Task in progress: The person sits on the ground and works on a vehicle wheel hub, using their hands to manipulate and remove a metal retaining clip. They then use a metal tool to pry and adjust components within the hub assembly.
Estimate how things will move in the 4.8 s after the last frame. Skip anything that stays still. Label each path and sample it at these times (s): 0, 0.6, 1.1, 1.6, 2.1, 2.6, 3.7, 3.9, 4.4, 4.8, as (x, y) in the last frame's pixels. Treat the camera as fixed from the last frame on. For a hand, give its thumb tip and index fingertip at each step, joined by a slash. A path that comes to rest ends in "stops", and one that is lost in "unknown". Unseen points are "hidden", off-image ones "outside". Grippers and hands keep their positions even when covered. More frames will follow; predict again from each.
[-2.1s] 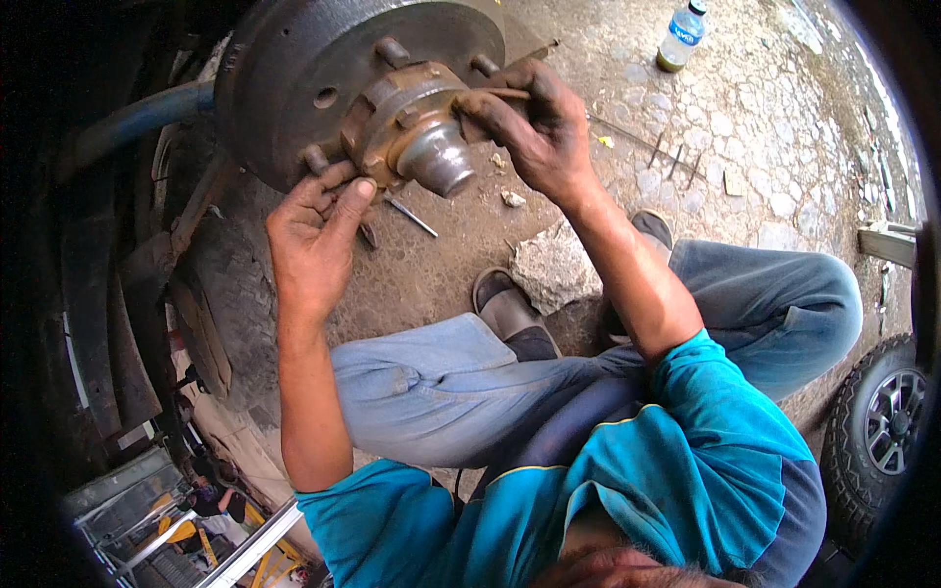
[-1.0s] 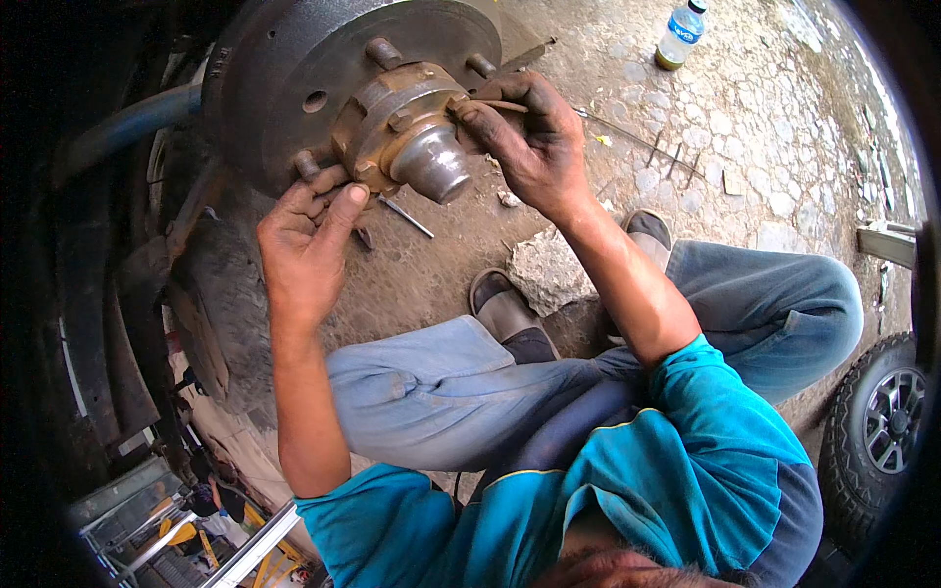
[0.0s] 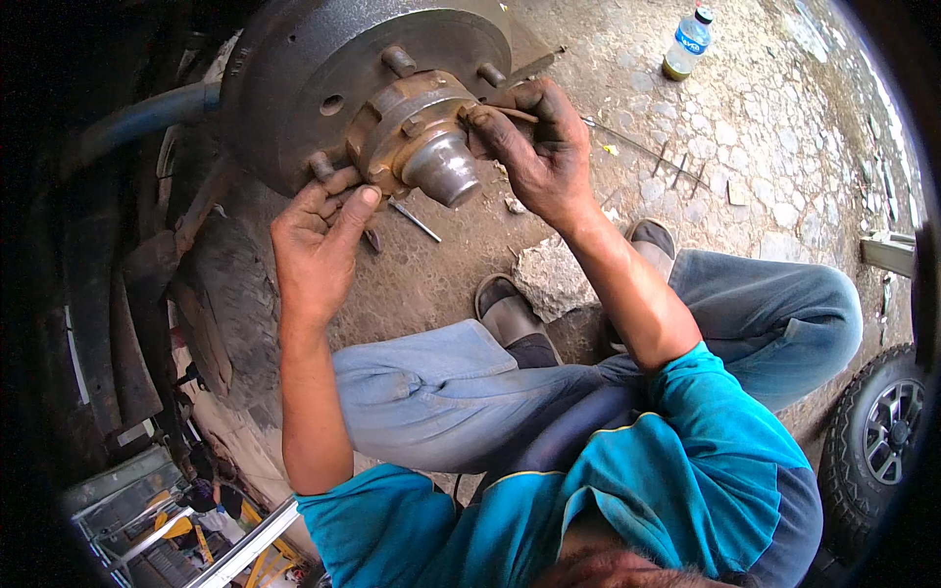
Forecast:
small brown piece of sandpaper: (515, 115) (506, 106) (538, 125) (583, 168) (579, 186) hidden (586, 186) (586, 186) (586, 186) hidden
thin metal-handled brush: (416, 222) (416, 222) (416, 222) (416, 222) (416, 222) (416, 222) (434, 215) (516, 162) (582, 104) (582, 179)
left hand: (369, 188)/(358, 170) (367, 188)/(356, 168) (362, 183)/(349, 167) (375, 175)/(366, 156) (366, 191)/(366, 166) (248, 218)/(266, 214) (294, 191)/(300, 187) (312, 160)/(320, 160) (309, 153)/(320, 151) (314, 160)/(321, 152)
right hand: (471, 114)/(482, 110) (472, 110)/(484, 104) (481, 100)/(489, 92) (585, 153)/(587, 152) (585, 171)/(599, 155) (561, 165)/(571, 151) (451, 213)/(458, 211) (524, 148)/(523, 155) (625, 64)/(620, 73) (533, 121)/(520, 105)

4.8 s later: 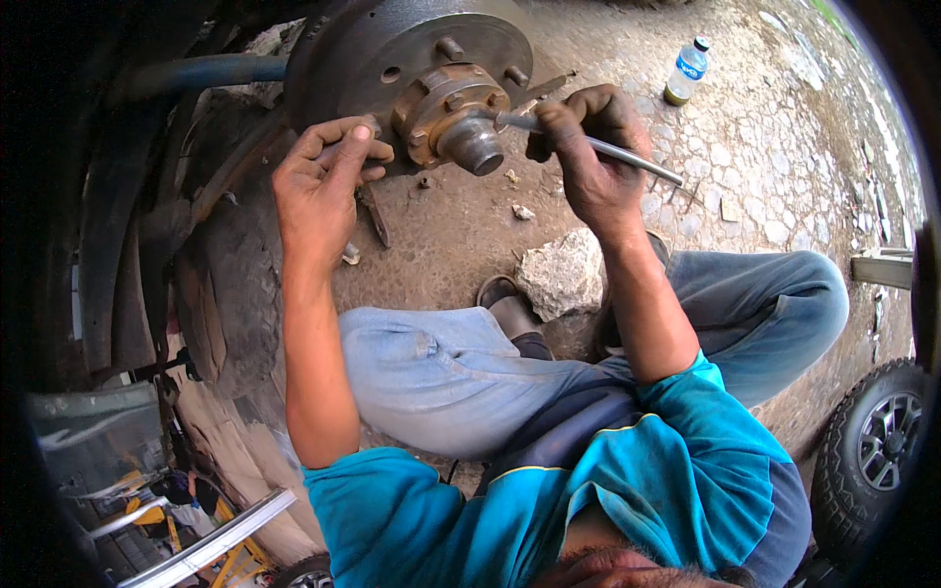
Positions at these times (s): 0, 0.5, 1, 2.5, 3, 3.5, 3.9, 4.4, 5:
thin metal-handled brush: (591, 144) (558, 170) (555, 172) (562, 161) (565, 161) (561, 165) (556, 171) (551, 179) (558, 176)
left hand: (365, 126)/(368, 125) (389, 146)/(365, 133) (392, 155)/(363, 147) (394, 154)/(366, 145) (392, 152)/(365, 147) (394, 151)/(367, 146) (393, 148)/(366, 142) (387, 151)/(365, 147) (392, 145)/(367, 142)
right hand: (553, 110)/(543, 100) (516, 143)/(522, 121) (505, 131)/(512, 121) (514, 121)/(521, 112) (525, 118)/(530, 108) (510, 129)/(520, 115) (506, 136)/(514, 123) (500, 143)/(506, 129) (501, 132)/(509, 119)

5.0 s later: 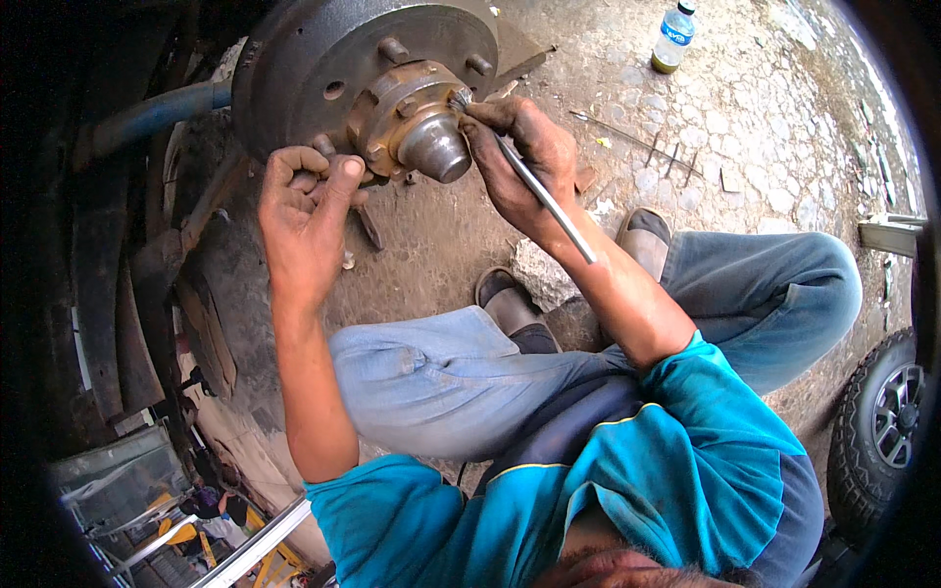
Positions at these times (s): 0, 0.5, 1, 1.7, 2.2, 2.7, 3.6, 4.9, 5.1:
thin metal-handled brush: (529, 179) (531, 180) (542, 171) (526, 184) (531, 180) (541, 173) (535, 181) (556, 163) (539, 174)
right hand: (468, 130)/(475, 115) (469, 132)/(474, 115) (464, 129)/(469, 115) (469, 129)/(472, 115) (465, 130)/(471, 114) (469, 124)/(475, 110) (466, 127)/(473, 114) (492, 119)/(497, 106) (492, 115)/(496, 110)

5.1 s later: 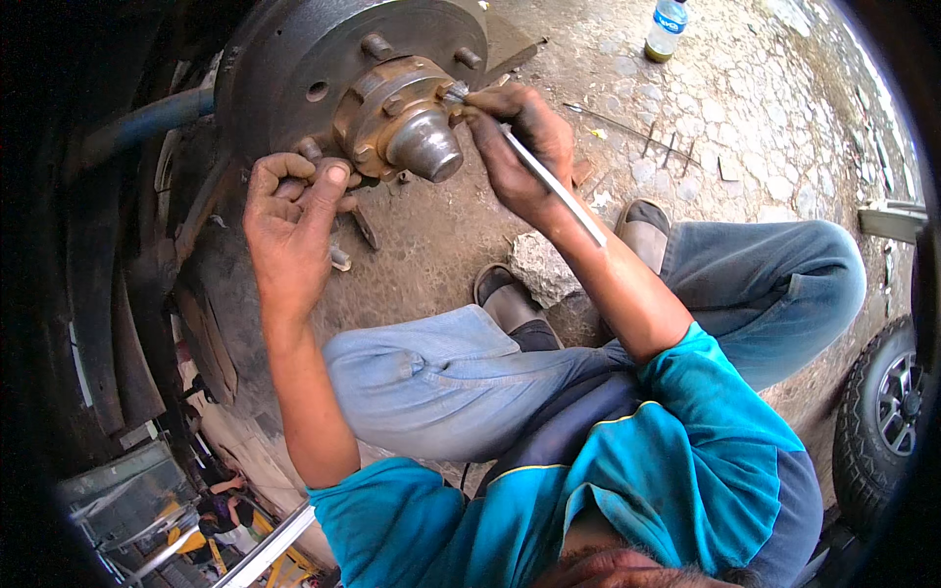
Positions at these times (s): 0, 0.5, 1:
thin metal-handled brush: (535, 166) (555, 137) (530, 184)
right hand: (484, 106)/(488, 101) (525, 151)/(543, 158) (544, 177)/(552, 173)

